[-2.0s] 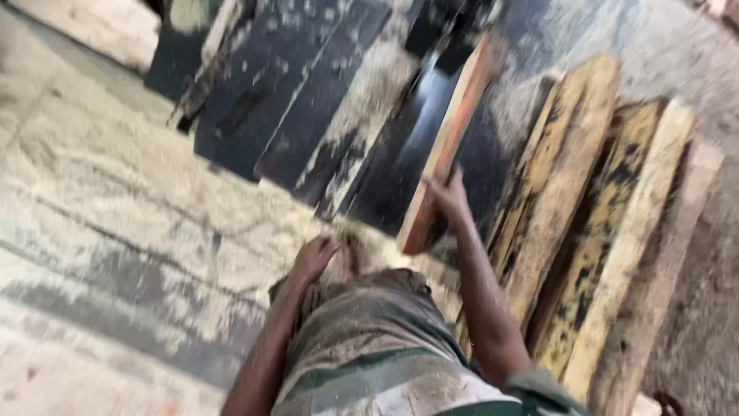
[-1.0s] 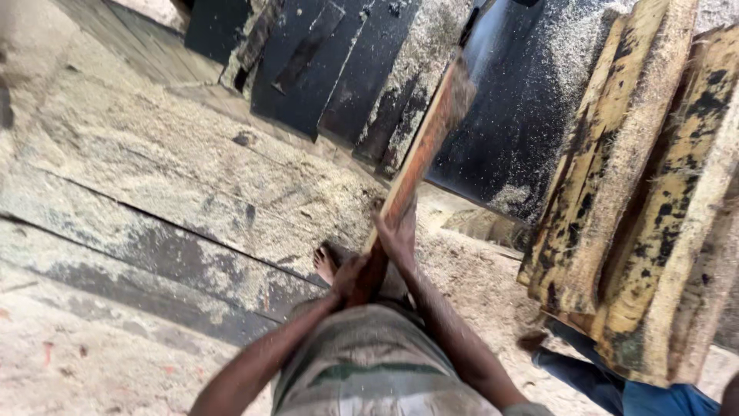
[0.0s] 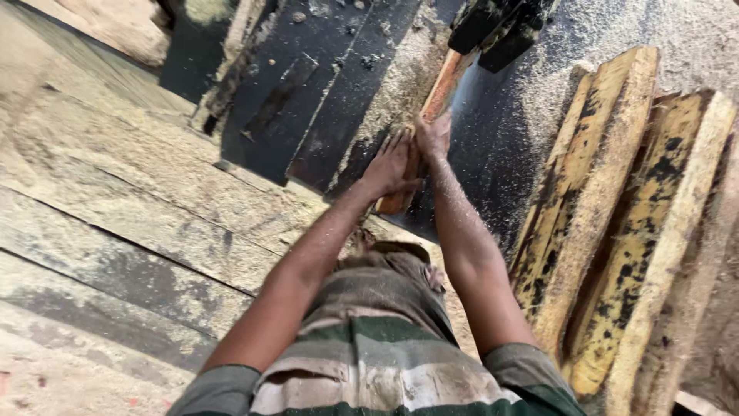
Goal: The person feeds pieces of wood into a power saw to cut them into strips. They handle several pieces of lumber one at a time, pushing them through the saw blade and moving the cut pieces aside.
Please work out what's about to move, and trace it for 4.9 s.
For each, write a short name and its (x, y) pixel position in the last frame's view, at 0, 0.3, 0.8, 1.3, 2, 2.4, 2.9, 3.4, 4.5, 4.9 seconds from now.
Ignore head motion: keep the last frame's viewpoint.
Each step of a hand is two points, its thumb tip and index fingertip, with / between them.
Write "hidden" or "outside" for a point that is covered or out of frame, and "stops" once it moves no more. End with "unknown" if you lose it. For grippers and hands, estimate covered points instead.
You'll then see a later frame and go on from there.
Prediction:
reddish wood plank with bark edge: (436, 104) (416, 114) (419, 98) (427, 86) (391, 148) hidden hidden hidden (440, 240) (401, 188)
left hand: (421, 183)/(406, 133) (385, 219)/(378, 183) (378, 193)/(378, 173) (387, 135)/(392, 110) (240, 371)/(246, 384) (238, 375)/(245, 376) (231, 392)/(242, 393) (252, 347)/(251, 350) (383, 355)/(367, 321) (356, 324)/(340, 302)
right hand: (415, 105)/(452, 101) (413, 175)/(415, 160) (415, 171)/(413, 159) (444, 107)/(443, 105) (391, 260)/(402, 246) (380, 281)/(390, 268) (379, 265)/(389, 252) (458, 185)/(487, 165) (385, 325)/(400, 294) (367, 233)/(384, 229)

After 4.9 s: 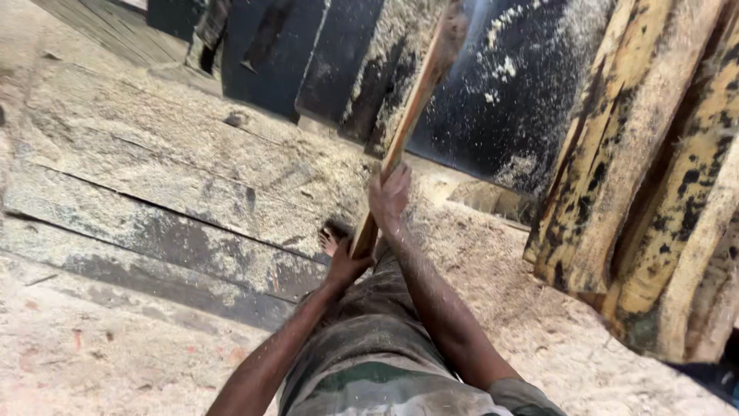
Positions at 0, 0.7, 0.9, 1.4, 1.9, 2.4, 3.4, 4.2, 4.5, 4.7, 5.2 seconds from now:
reddish wood plank with bark edge: (411, 121) (419, 11) (425, 13) outside outside (370, 50) (370, 50) (417, 146) (431, 105) (431, 61) (434, 37)
left hand: (373, 266)/(360, 249) (401, 139)/(358, 124) (406, 147)/(379, 114) (391, 98)/(382, 66) (418, 49)/(395, 5) (341, 201)/(330, 178) (246, 335)/(252, 344) (367, 224)/(359, 223) (382, 198)/(374, 196) (380, 158)/(378, 171) (403, 128)/(396, 130)
right hand: (376, 168)/(395, 166) (394, 43)/(416, 45) (385, 100)/(407, 103) (391, 63)/(408, 64) (432, 54)/(438, 49) (411, 161)/(423, 145) (420, 169)/(444, 150) (411, 214)/(424, 197) (412, 183)/(428, 167) (409, 137)/(427, 121) (422, 83)/(440, 68)

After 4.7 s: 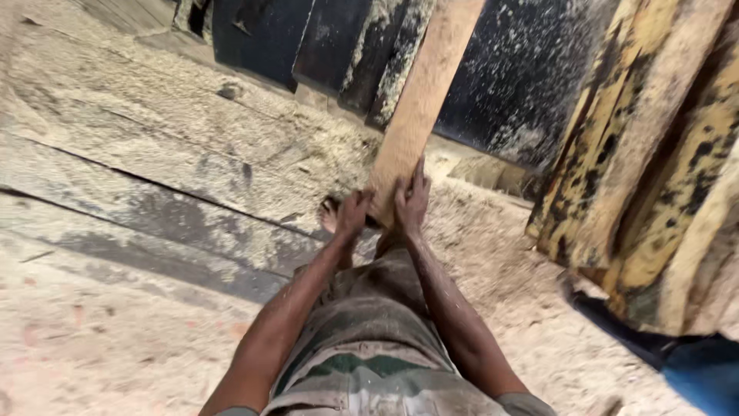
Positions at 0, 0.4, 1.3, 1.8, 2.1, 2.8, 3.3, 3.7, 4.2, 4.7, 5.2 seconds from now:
reddish wood plank with bark edge: (430, 92) (435, 59) (463, 65) (463, 65) (463, 65) hidden hidden hidden hidden hidden hidden
thick yellow wood slab with bark: (629, 121) (629, 121) (629, 121) (611, 228) (497, 195) (397, 230) (411, 179) (438, 138) (482, 76) (496, 26) (503, 43)
left hand: (366, 194)/(364, 203) (394, 161)/(385, 159) (418, 202)/(416, 208) (470, 306)/(459, 274) (412, 292)/(396, 259) (331, 364)/(322, 329) (353, 321)/(342, 287) (380, 286)/(356, 257) (450, 212)/(416, 139) (501, 115)/(474, 33) (423, 163)/(433, 128)
right hand: (398, 182)/(420, 163) (418, 110)/(439, 94) (538, 313)/(614, 309) (527, 277)/(614, 265) (443, 285)/(479, 270) (363, 318)/(383, 292) (386, 265)/(400, 245) (412, 234)/(433, 217) (419, 143)/(496, 137) (469, 42)/(540, 30) (495, 121)/(516, 109)

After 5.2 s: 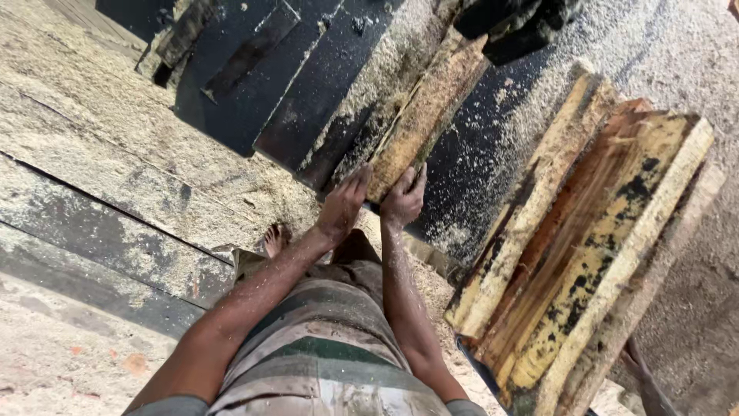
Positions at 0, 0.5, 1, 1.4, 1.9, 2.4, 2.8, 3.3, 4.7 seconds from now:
thick yellow wood slab with bark: (427, 110) (454, 72) (481, 62) (535, 49) (535, 49) (410, 212) (330, 209) (367, 140) (410, 96)
left hand: (352, 186)/(366, 159) (403, 111)/(417, 76) (361, 150)/(365, 130) (251, 274)/(225, 273) (201, 316)/(192, 304) (330, 344)/(313, 286) (266, 336)/(261, 311) (288, 263)/(277, 245) (331, 190)/(346, 162)
right hand: (414, 165)/(430, 158) (461, 94)/(475, 97) (522, 41)/(529, 58) (466, 136)/(495, 129) (444, 205)/(459, 197) (359, 275)/(415, 267) (262, 306)/(329, 280) (286, 226)/(358, 210) (387, 173)/(397, 158)

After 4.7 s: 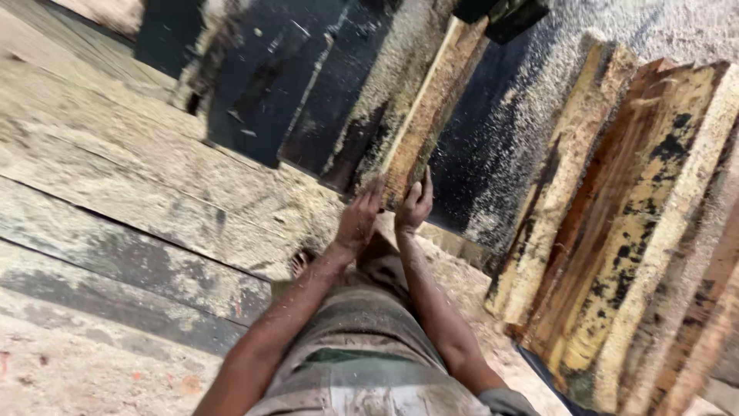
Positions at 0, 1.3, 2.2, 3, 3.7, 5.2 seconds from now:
thick yellow wood slab with bark: (433, 104) hidden (411, 216) (384, 137) (406, 96) (422, 70)
left hand: (365, 203)/(377, 171) (285, 248)/(275, 237) (348, 345)/(331, 311) (322, 276)/(313, 256) (373, 172)/(370, 127) (369, 126)/(389, 103)
right hand: (420, 177)/(428, 162) (507, 119)/(526, 116) (365, 282)/(420, 266) (327, 199)/(386, 186) (373, 109)/(417, 105) (421, 110)/(424, 101)

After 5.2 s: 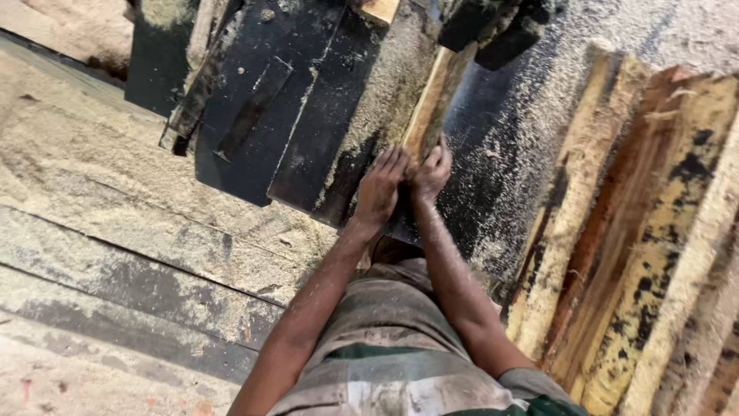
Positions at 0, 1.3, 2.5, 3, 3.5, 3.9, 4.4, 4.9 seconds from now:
thick yellow wood slab with bark: (436, 98) hidden (374, 292) (383, 262) (394, 224) (384, 204) (373, 208) (371, 220)
left hand: (389, 171)/(405, 147) (274, 336)/(271, 326) outside/(339, 400) (340, 392)/(336, 374) (355, 327)/(344, 314) (363, 292)/(337, 279) (331, 312)/(329, 293) (325, 330)/(326, 308)
right hand: (440, 145)/(442, 134) (424, 207)/(437, 190) (331, 378)/(378, 347) (342, 330)/(384, 316) (366, 256)/(403, 247) (365, 207)/(403, 200) (360, 293)/(361, 273) (363, 300)/(365, 278)

